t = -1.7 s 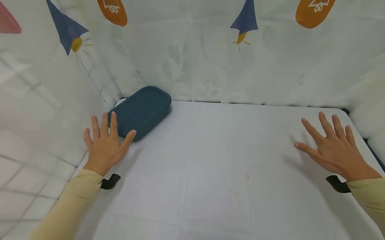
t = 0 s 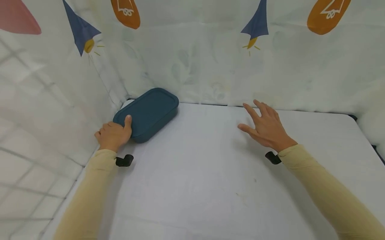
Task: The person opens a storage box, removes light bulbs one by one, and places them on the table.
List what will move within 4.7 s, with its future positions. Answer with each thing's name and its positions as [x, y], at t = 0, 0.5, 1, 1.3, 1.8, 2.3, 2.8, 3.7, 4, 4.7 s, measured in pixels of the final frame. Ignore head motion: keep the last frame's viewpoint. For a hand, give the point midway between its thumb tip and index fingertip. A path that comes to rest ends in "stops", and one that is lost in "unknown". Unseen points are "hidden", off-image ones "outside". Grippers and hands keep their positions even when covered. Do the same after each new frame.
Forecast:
dark blue storage box: [149, 121] [149, 120] [157, 123] [160, 125] [162, 126] [163, 126] [167, 128] [181, 137] [189, 141] [205, 152]
dark blue box lid: [146, 113] [147, 112] [155, 115] [159, 117] [161, 119] [162, 120] [165, 122] [180, 130] [188, 134] [202, 145]
left hand: [111, 123] [115, 125] [121, 123] [125, 121] [128, 122] [128, 121] [132, 121] [145, 128] [152, 131] [164, 142]
right hand: [238, 115] [218, 106] [201, 103] [191, 105] [182, 112] [181, 112] [185, 116] [203, 129] [212, 134] [229, 147]

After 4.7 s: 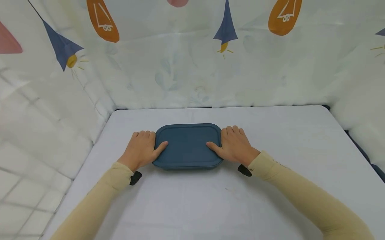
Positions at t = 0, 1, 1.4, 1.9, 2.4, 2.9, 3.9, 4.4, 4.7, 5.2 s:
dark blue storage box: [188, 150] [195, 157] stops
dark blue box lid: [188, 145] [196, 153] [195, 153] [195, 153] [196, 152] [200, 153] stops
left hand: [151, 145] [157, 153] [154, 141] [153, 138] [155, 141] [159, 144] [160, 144] [159, 145] stops
right hand: [212, 144] [222, 150] [226, 136] [230, 140] [227, 146] [231, 147] [231, 149] stops

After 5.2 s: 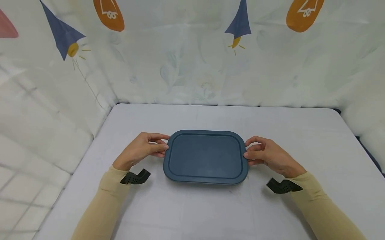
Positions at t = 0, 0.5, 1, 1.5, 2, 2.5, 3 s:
dark blue box lid: [206, 156] [205, 156] [207, 154] [206, 153] [207, 147] [206, 138] [207, 125]
left hand: [161, 145] [161, 143] [160, 142] [159, 140] [159, 134] [158, 125] [161, 113]
right hand: [240, 153] [240, 153] [242, 152] [241, 148] [242, 141] [242, 132] [243, 120]

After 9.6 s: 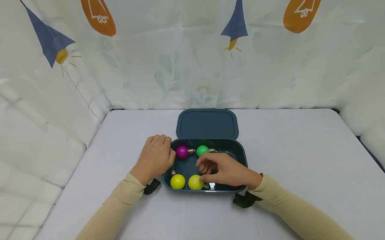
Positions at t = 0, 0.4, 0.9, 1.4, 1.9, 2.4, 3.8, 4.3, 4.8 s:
right hand: [193, 176] [194, 178] [194, 184] [192, 185] [191, 185] [191, 186] [191, 184] [192, 182] [197, 179]

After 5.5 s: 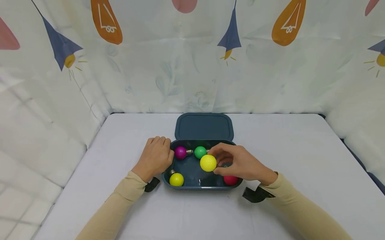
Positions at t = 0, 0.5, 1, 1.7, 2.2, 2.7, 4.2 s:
yellow light bulb: [208, 163] [217, 157] [229, 148] [239, 140] [244, 137] [250, 135] [260, 135]
right hand: [206, 166] [216, 160] [228, 152] [237, 143] [242, 140] [248, 136] [258, 136]

